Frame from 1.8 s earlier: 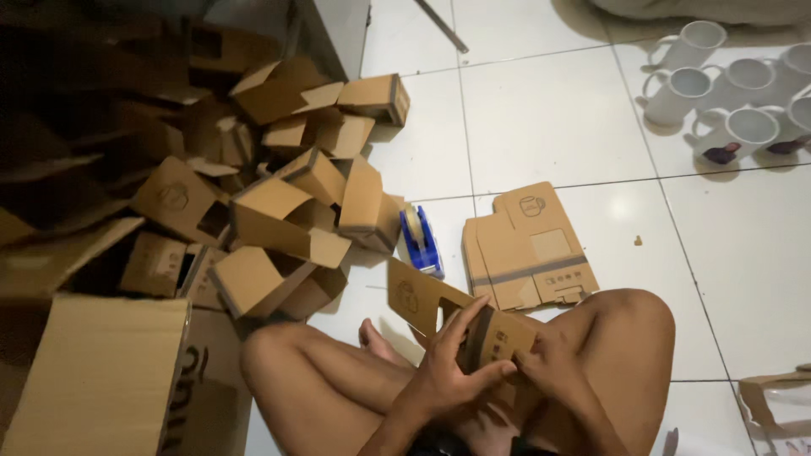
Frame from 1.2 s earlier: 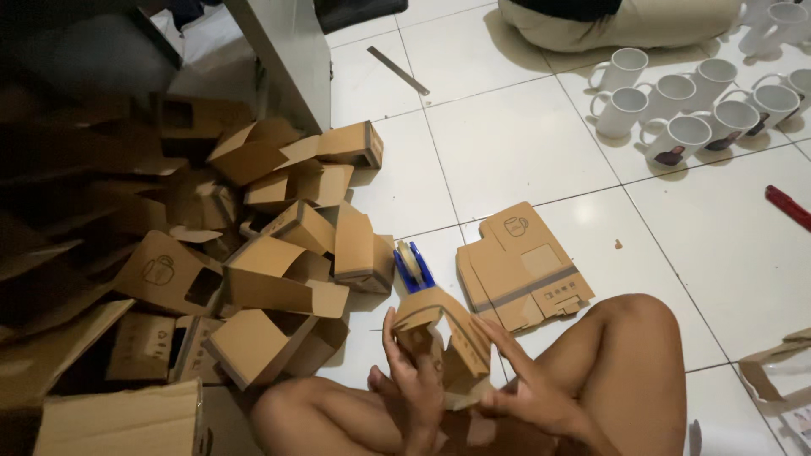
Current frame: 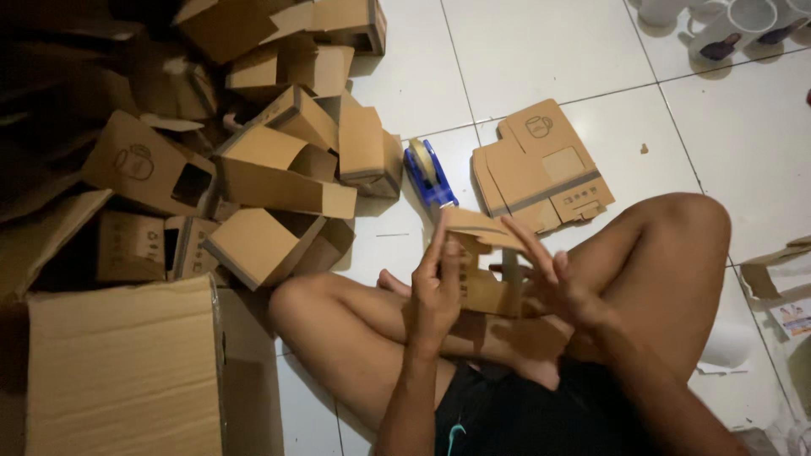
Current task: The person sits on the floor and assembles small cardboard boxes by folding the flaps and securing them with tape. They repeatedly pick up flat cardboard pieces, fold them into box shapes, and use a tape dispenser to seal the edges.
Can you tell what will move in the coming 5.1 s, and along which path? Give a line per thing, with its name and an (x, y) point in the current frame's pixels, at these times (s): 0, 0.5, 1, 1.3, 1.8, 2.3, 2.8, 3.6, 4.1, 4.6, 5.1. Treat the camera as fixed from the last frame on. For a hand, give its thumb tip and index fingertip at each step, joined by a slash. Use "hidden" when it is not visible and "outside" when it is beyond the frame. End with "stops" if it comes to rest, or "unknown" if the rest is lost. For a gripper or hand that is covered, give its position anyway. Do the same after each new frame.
small brown cardboard mug box: (484, 262) (482, 260) (487, 264) (477, 256) (469, 254) (476, 258) (494, 252) (486, 253) (487, 252) (482, 259) (477, 259)
left hand: (449, 249)/(444, 214) (491, 268)/(490, 236) (463, 260)/(462, 234) (451, 251)/(445, 224) (449, 255)/(438, 231) (452, 262)/(446, 234) (513, 295)/(457, 220) (478, 277)/(444, 219) (482, 273)/(456, 226) (457, 254)/(439, 220) (458, 257)/(442, 222)
right hand: (573, 261)/(502, 219) (502, 280)/(480, 217) (501, 258)/(476, 215) (508, 249)/(475, 211) (472, 286)/(472, 213) (479, 301)/(471, 221) (496, 260)/(498, 206) (503, 253)/(493, 211) (497, 257)/(501, 213) (496, 272)/(500, 213) (503, 260)/(497, 217)

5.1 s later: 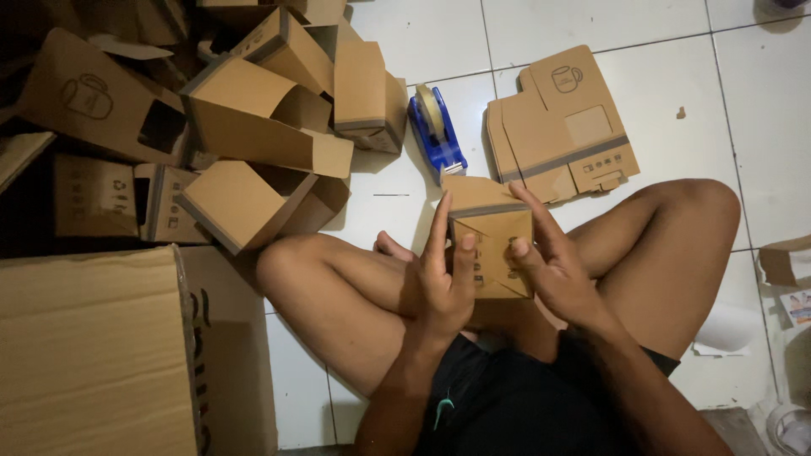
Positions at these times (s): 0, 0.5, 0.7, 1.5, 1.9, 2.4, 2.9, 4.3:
small brown cardboard mug box: (488, 238) (446, 226) (388, 215) (371, 200) (371, 200) (362, 204) (370, 207) (438, 198)
left hand: (468, 238)/(451, 193) (466, 242)/(406, 195) (430, 220)/(423, 184) (447, 187)/(439, 163) (452, 180)/(440, 161) (457, 181)/(413, 150) (434, 204)/(431, 156) (427, 211)/(426, 196)
right hand: (518, 242)/(514, 188) (518, 199)/(480, 164) (474, 159)/(476, 153) (447, 155)/(450, 165) (458, 182)/(460, 191) (456, 181)/(455, 182) (454, 191)/(457, 192) (473, 219)/(466, 219)

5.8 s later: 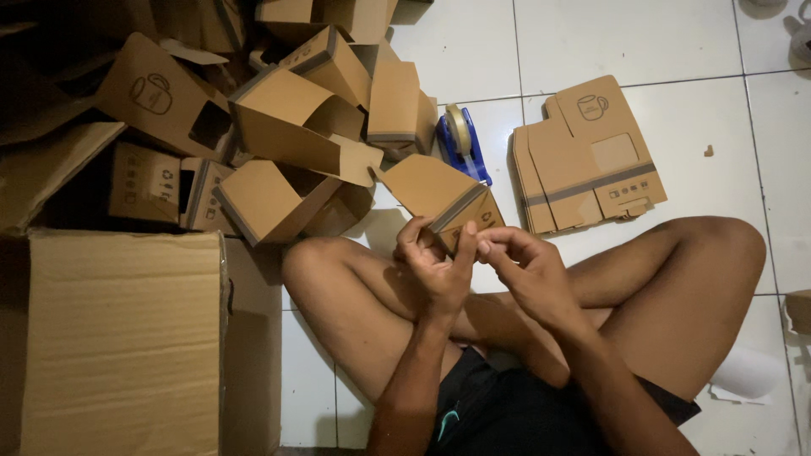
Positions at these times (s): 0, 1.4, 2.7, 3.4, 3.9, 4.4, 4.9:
small brown cardboard mug box: (444, 203) (453, 217) (276, 14) stops
small brown cardboard mug box: (588, 157) (588, 157) (588, 157) (586, 157) (595, 152) (503, 246) (492, 244)
left hand: (477, 226)/(432, 216) (461, 229)/(417, 217) (402, 220)/(403, 202) (437, 215)/(440, 203) (580, 266)/(550, 214) (542, 271)/(484, 211) (549, 289)/(510, 217)
right hand: (478, 243)/(474, 233) (488, 253)/(500, 217) (426, 186)/(430, 154) (624, 159)/(653, 160) (638, 201)/(649, 191) (564, 286)/(572, 241) (561, 281)/(562, 250)

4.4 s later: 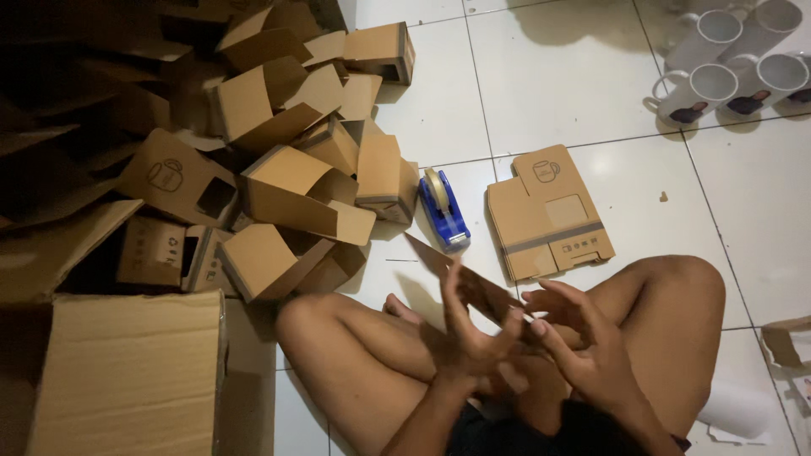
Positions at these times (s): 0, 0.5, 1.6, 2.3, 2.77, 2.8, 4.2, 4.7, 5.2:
small brown cardboard mug box: (479, 291) (469, 291) (480, 297) (487, 292) stops
left hand: (515, 313)/(460, 260) (522, 329)/(481, 265) (476, 286)/(442, 255) (469, 292)/(452, 264) (465, 277)/(457, 243) (468, 279)/(463, 244) (489, 293)/(489, 261) (487, 293)/(482, 259) (473, 286)/(466, 257)
right hand: (536, 325)/(540, 284) (539, 322)/(535, 292) (538, 333)/(531, 265) (505, 311)/(519, 272) (549, 309)/(516, 252) (570, 284)/(510, 242) (507, 316)/(502, 253) (510, 304)/(496, 255) (478, 323)/(496, 252)

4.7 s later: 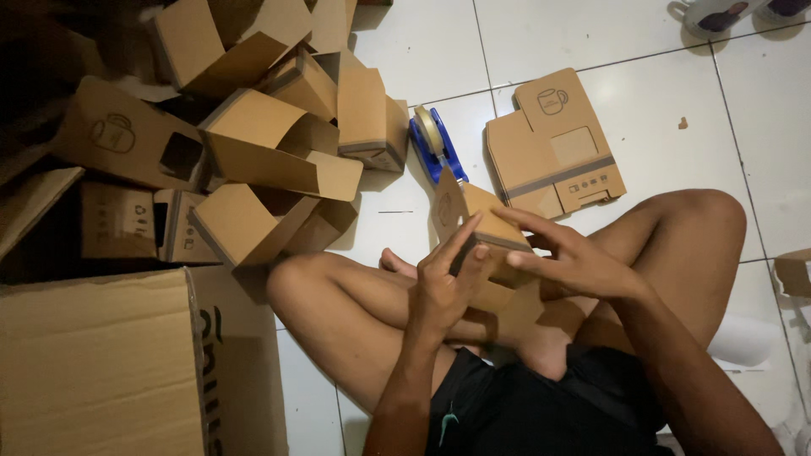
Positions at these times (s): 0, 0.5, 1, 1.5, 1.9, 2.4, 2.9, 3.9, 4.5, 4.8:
small brown cardboard mug box: (487, 247) (491, 245) (489, 248) (497, 239) (494, 241) (504, 240) (509, 229) (501, 237) (442, 228) (401, 234)
left hand: (485, 248)/(479, 210) (470, 241)/(461, 208) (480, 251)/(470, 221) (518, 290)/(460, 204) (510, 285)/(452, 211) (512, 270)/(466, 200) (494, 232)/(467, 197) (480, 238)/(462, 217) (458, 234)/(433, 212) (460, 228)/(467, 203)
right hand: (510, 257)/(494, 203) (476, 278)/(494, 200) (488, 298)/(494, 209) (497, 253)/(505, 187) (504, 247)/(512, 188) (516, 226)/(513, 181) (544, 227)/(516, 181) (528, 243)/(508, 191) (511, 201)/(505, 185) (467, 172)/(465, 168)

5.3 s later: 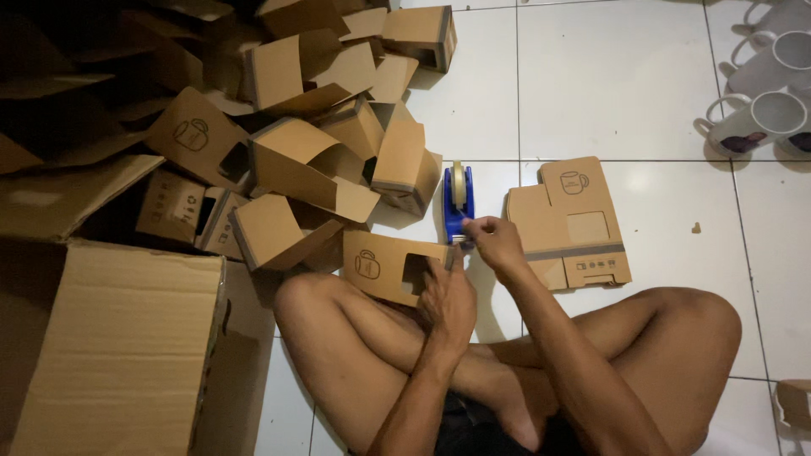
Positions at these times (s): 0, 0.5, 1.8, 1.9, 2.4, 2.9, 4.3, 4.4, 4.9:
small brown cardboard mug box: (398, 269) (395, 264) (403, 258) (404, 257) (402, 256) (403, 255) (429, 265) (450, 265) (470, 269)
blue tape dispenser: (457, 203) (478, 204) stops
left hand: (458, 274)/(459, 250) (457, 277)/(455, 236) (478, 253)/(477, 233) (479, 252)/(476, 233) (484, 251)/(474, 236) (484, 252)/(476, 236) (468, 265)/(473, 242) (466, 269)/(446, 237) (485, 296)/(456, 244)
right hand: (458, 222)/(464, 229) (467, 227)/(467, 232) (484, 236)/(482, 232) (487, 236)/(501, 224) (491, 260)/(505, 245) (490, 262)/(490, 259) (511, 262)/(508, 260) (531, 259)/(530, 257) (495, 301)/(492, 295)

